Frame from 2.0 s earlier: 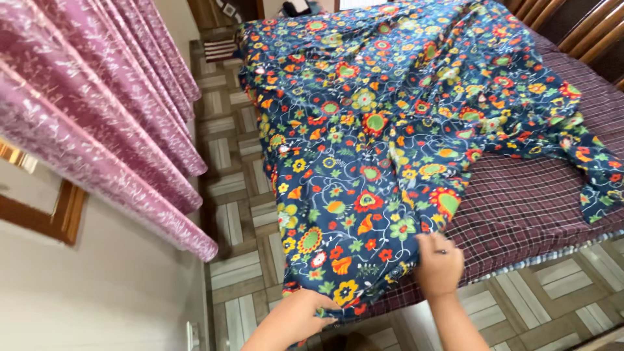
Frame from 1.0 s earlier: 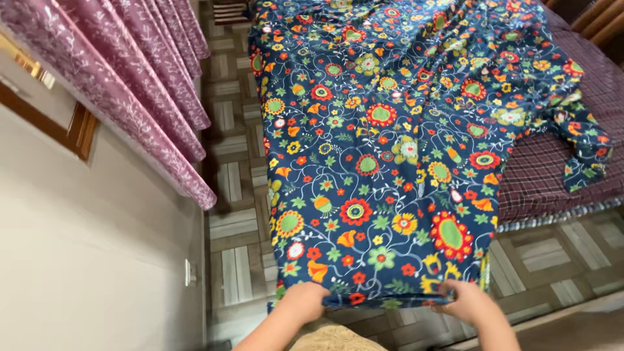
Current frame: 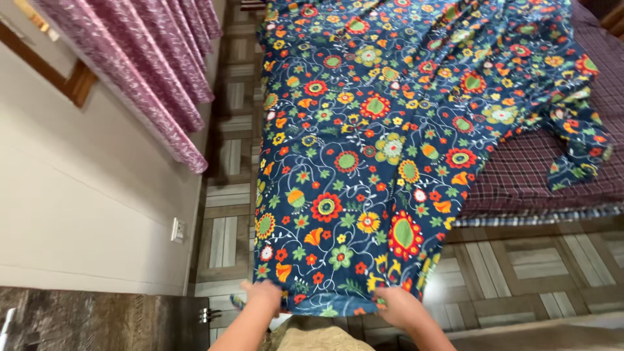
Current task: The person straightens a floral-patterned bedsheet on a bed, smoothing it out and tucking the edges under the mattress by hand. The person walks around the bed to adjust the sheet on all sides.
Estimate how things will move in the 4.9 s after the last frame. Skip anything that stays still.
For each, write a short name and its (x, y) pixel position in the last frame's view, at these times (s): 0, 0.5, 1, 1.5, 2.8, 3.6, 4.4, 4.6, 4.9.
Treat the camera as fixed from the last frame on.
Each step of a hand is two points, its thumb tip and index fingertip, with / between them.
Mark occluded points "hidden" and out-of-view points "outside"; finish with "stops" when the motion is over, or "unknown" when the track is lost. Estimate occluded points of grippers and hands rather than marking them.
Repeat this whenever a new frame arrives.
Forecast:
navy floral bedsheet: (385, 102) (392, 101) (392, 90) (396, 67) (462, 25) (511, 42) (547, 66) (544, 92) (537, 111)
left hand: (280, 316)/(277, 290) (361, 282)/(371, 266) (301, 258)/(306, 257) (431, 179)/(425, 160) (471, 141)/(470, 142) outside outside outside/(617, 158) (615, 158)/(599, 153)
right hand: (379, 309)/(375, 300) (386, 274)/(379, 256) (570, 220)/(580, 220) (419, 200)/(410, 188) (568, 166)/(561, 155) outside outside outside outside

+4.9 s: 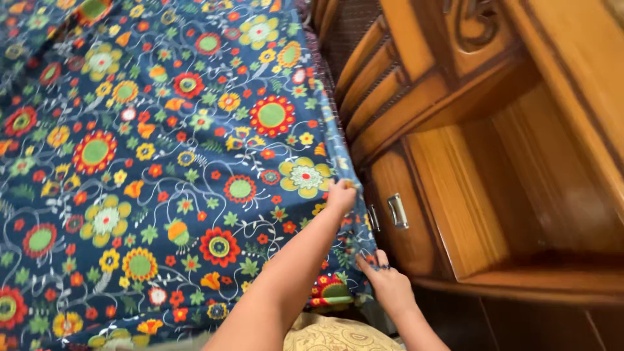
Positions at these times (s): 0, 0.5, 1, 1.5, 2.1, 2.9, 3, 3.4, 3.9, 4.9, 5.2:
navy floral bedsheet: (161, 156) (156, 177) (158, 197) (136, 188) (127, 166) (140, 186) (141, 185) (139, 190) (135, 186) (151, 182) (153, 177)
left hand: (356, 185)/(348, 175) (320, 250)/(308, 223) (251, 311)/(257, 300) (222, 286)/(227, 274) (231, 230)/(236, 221) (210, 238)/(212, 228) (209, 240)/(211, 228) (187, 271)/(190, 257) (184, 284)/(191, 267) (219, 293)/(225, 277) (235, 294)/(241, 277)
right hand: (379, 274)/(359, 254) (370, 248)/(378, 239) (370, 276)/(362, 270) (336, 260)/(342, 254) (330, 172)/(345, 149) (332, 138)/(333, 144) (327, 140)/(339, 142) (315, 163)/(341, 133) (319, 251)/(352, 232) (364, 276)/(366, 275) (374, 296)/(375, 296)

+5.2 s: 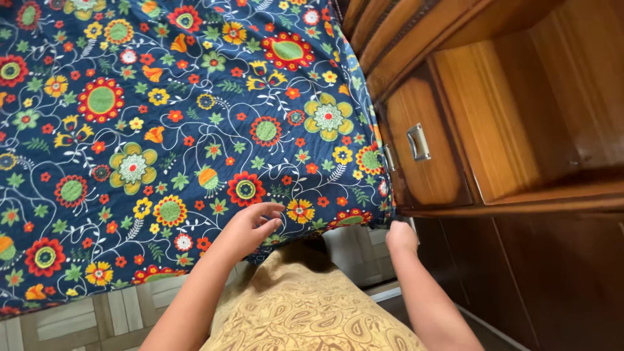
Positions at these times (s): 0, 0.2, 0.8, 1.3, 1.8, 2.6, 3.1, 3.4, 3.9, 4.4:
navy floral bedsheet: (171, 127) (150, 129) (176, 19) stops
left hand: (277, 224)/(280, 211) (252, 222)/(253, 208) outside outside outside outside outside outside outside outside
right hand: (393, 231)/(393, 231) (364, 218)/(368, 217) (113, 248)/(115, 240) outside outside outside outside outside outside outside

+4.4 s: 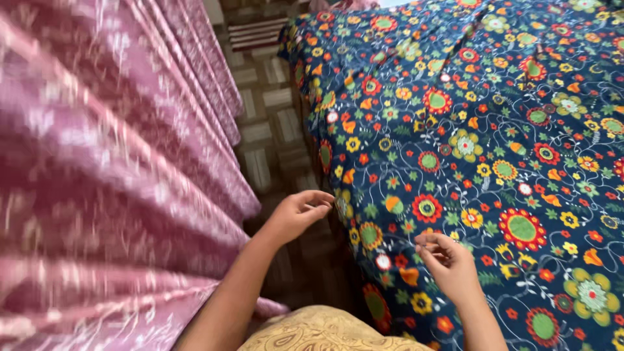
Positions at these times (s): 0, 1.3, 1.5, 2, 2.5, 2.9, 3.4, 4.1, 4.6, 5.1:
left hand: (324, 209)/(329, 201) outside outside outside outside outside outside outside outside outside
right hand: (419, 249)/(418, 243) outside outside outside outside outside outside outside outside outside

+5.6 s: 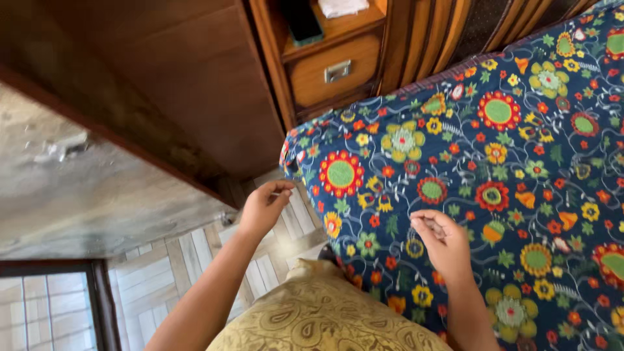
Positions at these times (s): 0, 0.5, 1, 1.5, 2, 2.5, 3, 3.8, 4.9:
navy floral bedsheet: (492, 185) (488, 162) (507, 160) (477, 93) (484, 133) (491, 148) (491, 167) (462, 254) (443, 244)
left hand: (289, 194)/(292, 189) (294, 151)/(293, 143) (307, 141)/(297, 137) (292, 108)/(304, 104) (268, 110)/(274, 106) (280, 122)/(289, 115) (282, 140)/(279, 133) (298, 150)/(294, 144) (291, 129)/(287, 127)
right hand: (416, 222)/(415, 216) (400, 168)/(398, 167) (348, 162)/(349, 164) (330, 104)/(349, 104) (343, 108)/(347, 105) (347, 109)/(349, 115) (335, 113)/(333, 117) (385, 328)/(375, 332) (366, 324)/(360, 330)

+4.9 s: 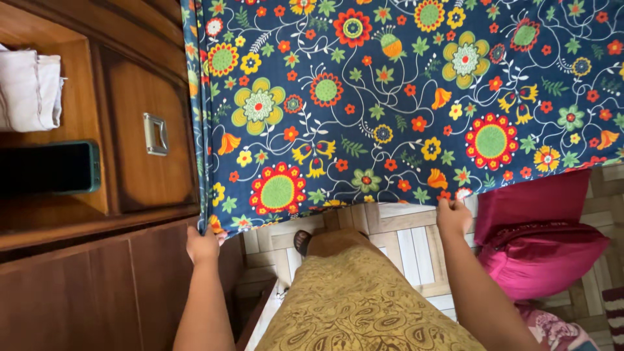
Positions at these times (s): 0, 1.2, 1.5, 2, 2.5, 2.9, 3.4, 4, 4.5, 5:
navy floral bedsheet: (390, 98) (381, 1) (381, 1) (381, 1) outside outside outside outside outside outside
left hand: (210, 224)/(206, 228) (417, 161)/(404, 143) (492, 150)/(485, 133) (546, 106)/(547, 97) (563, 133)/(569, 105) (558, 134)/(554, 134) (578, 147)/(582, 145) (603, 126)/(596, 118) outside (612, 95)/(604, 87)
right hand: (442, 199)/(444, 206) (559, 208)/(553, 212) (603, 180)/(593, 184) outside/(616, 152) outside outside outside outside (623, 201)/(614, 210) outside

